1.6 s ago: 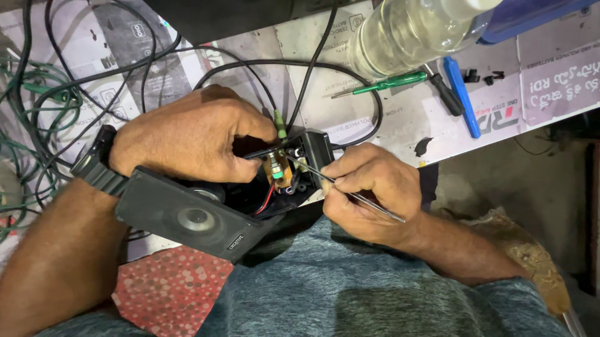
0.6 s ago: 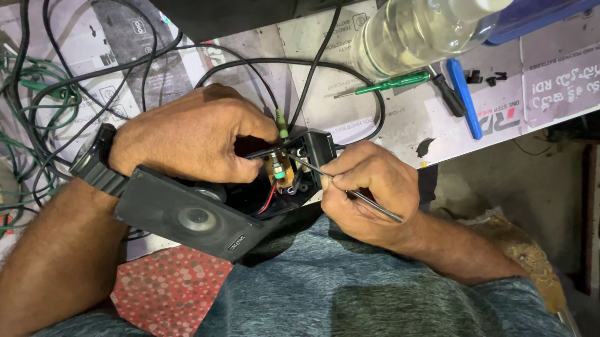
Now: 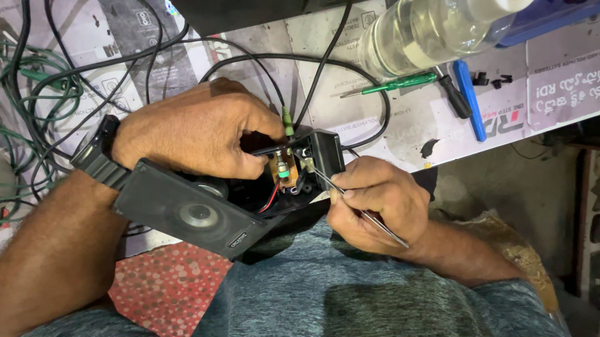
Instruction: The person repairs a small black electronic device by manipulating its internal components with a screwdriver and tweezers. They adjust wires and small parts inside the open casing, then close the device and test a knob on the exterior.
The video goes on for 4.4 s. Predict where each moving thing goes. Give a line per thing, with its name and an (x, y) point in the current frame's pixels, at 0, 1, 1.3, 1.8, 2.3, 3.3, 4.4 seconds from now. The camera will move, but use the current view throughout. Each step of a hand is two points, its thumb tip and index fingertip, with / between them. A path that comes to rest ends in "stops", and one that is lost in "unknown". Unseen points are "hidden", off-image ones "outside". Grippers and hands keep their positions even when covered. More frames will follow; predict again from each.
metal tweezers: (360, 207) (340, 204) (343, 200) (348, 195) stops
left hand: (262, 168)/(286, 150) (268, 162)/(282, 149) (271, 162)/(290, 146) (267, 161)/(274, 151) (271, 161)/(282, 150) stops
right hand: (329, 178)/(355, 193) (319, 186)/(338, 194) (320, 183)/(340, 191) (325, 181)/(344, 186) (325, 178)/(345, 184) (324, 179)/(347, 188) (326, 173)/(348, 187)

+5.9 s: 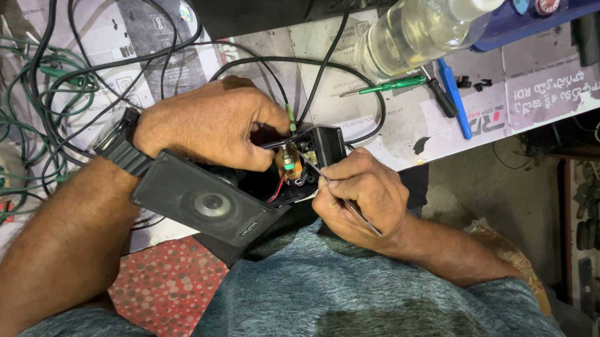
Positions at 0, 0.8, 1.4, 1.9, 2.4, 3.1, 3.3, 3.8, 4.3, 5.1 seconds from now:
metal tweezers: (341, 195) (339, 196) (340, 195) (339, 190) (343, 195) (340, 198) (338, 199) (349, 197) (456, 141) (448, 126)
left hand: (269, 160)/(276, 149) (267, 157)/(278, 146) (268, 155)/(283, 143) (268, 155)/(278, 145) (269, 159)/(275, 143) (268, 157)/(272, 145) (267, 156)/(278, 145) (270, 162)/(276, 144) (278, 165)/(290, 140) (239, 166)/(272, 113)
right hand: (318, 174)/(339, 184) (322, 172)/(337, 184) (322, 169)/(336, 183) (319, 167)/(337, 180) (321, 171)/(342, 184) (319, 174)/(337, 186) (316, 175)/(335, 188) (327, 189)/(355, 192) (431, 141)/(449, 137) (346, 204)/(352, 109)

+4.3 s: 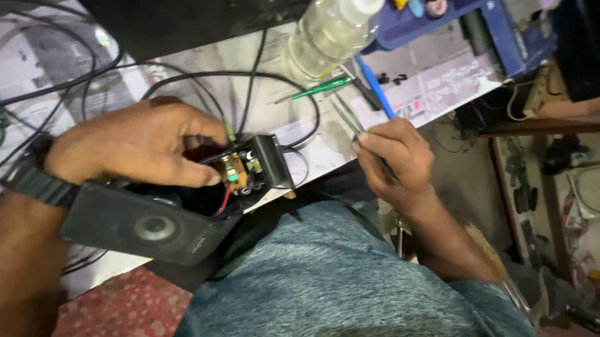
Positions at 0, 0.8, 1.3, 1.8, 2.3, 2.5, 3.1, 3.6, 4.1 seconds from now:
black speaker casing: (220, 180) (223, 188) (213, 194) (214, 198) (185, 192) (185, 185) (184, 184) (175, 176) (198, 173)
black speaker front panel: (147, 225) (147, 225) (147, 225) (137, 223) (127, 233) (130, 227) (137, 211) (127, 191) (127, 184)
left hand: (217, 184)/(228, 160) (170, 189)/(201, 136) (89, 328)/(22, 307) (176, 261)/(146, 224) (174, 249)/(127, 219) (171, 239)/(129, 213) (179, 214)/(127, 189) (155, 198)/(130, 170) (177, 204)/(117, 159)
right hand: (353, 144)/(363, 139) (288, 212)/(273, 124) (280, 203)/(257, 134) (272, 209)/(267, 155) (261, 199)/(286, 207) (258, 192)/(285, 213) (254, 192)/(274, 236) (262, 225)/(267, 218) (259, 205)/(228, 134)

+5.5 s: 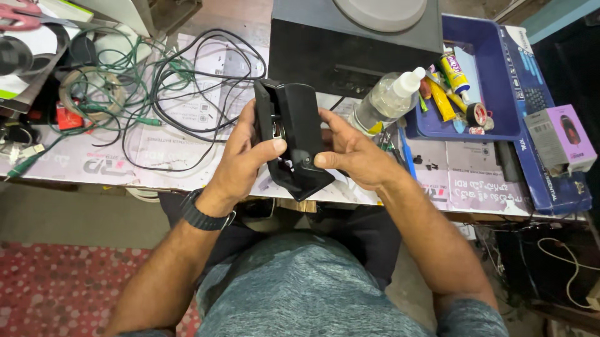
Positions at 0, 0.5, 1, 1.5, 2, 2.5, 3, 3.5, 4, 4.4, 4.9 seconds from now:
black speaker casing: (300, 131) (297, 135) (294, 134) (294, 129) (294, 127) (295, 126) (287, 127) (283, 142) (280, 127) (276, 125) (271, 118)
black speaker front panel: (266, 126) (269, 122) (267, 120) (266, 116) (266, 116) (266, 115) (264, 115) (260, 146) (252, 121) (248, 119) (242, 115)
left hand: (280, 145)/(277, 97) (285, 144)/(279, 94) (281, 144)/(274, 93) (282, 140)/(268, 90) (282, 138)/(262, 92) (289, 137)/(259, 88) (306, 142)/(259, 91) (308, 170)/(263, 112) (284, 122)/(263, 101) (278, 118)/(262, 91) (274, 120)/(268, 97)
right hand: (316, 161)/(305, 111) (310, 168)/(304, 109) (308, 169)/(305, 110) (306, 166)/(300, 112) (306, 167)/(298, 114) (308, 165)/(295, 114) (303, 168)/(301, 112) (298, 176)/(299, 128) (291, 183)/(295, 104) (293, 180)/(296, 108) (342, 165)/(353, 139)

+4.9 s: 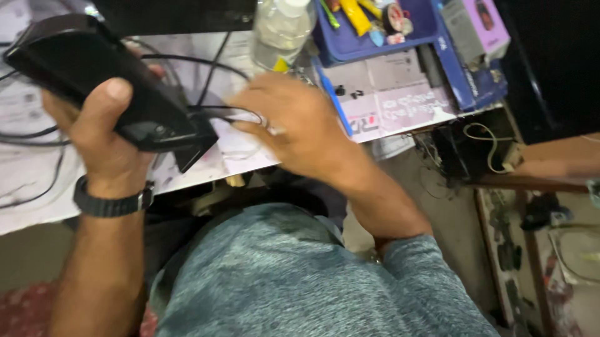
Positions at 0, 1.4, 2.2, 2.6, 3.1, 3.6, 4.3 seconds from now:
black speaker casing: (117, 84) (131, 93) (145, 95) (146, 96) (153, 96) stops
black speaker front panel: (61, 89) (75, 86) (94, 84) (93, 85) (101, 84) stops
small black knob: (340, 91) (253, 121) (193, 131) (185, 130) (190, 129) stops
left hand: (120, 87)/(100, 50) (81, 89)/(81, 39) (113, 113)/(104, 51) (128, 106)/(100, 48) (152, 97)/(109, 62) (155, 88)/(107, 61) (160, 91)/(106, 65)
right hand: (245, 126)/(244, 89) (265, 136)/(257, 115) (197, 143)/(192, 124) (190, 138)/(180, 123) (193, 140)/(183, 125) (194, 141)/(186, 117) (195, 140)/(188, 121)

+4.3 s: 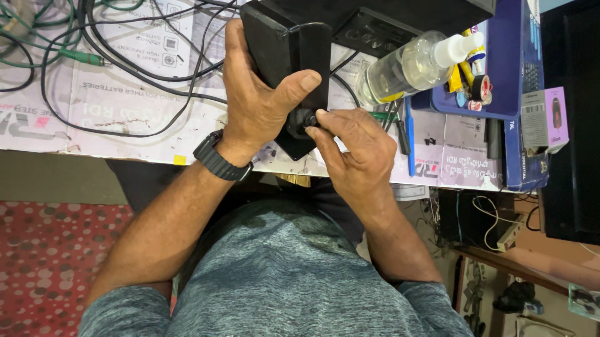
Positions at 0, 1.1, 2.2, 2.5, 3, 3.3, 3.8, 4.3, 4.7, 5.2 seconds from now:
small black knob: (310, 120) (309, 122) (308, 122) (310, 121) (322, 120) (347, 135) (352, 142) (348, 141) (348, 138) (342, 141)
left hand: (317, 79)/(270, 37) (313, 77)/(269, 37) (316, 80)/(270, 40) (317, 79)/(272, 40) (317, 73)/(270, 36) (316, 67)/(271, 35) (313, 67)/(273, 35) (310, 68)/(277, 40) (304, 67)/(278, 38) (285, 58)/(281, 33)
right hand: (310, 129)/(322, 113) (311, 132)/(321, 114) (314, 128)/(318, 113) (311, 129)/(318, 111) (320, 132)/(330, 115) (351, 149)/(353, 123) (356, 158)/(360, 132) (352, 154)/(358, 131) (348, 153)/(356, 128) (341, 153)/(350, 131)

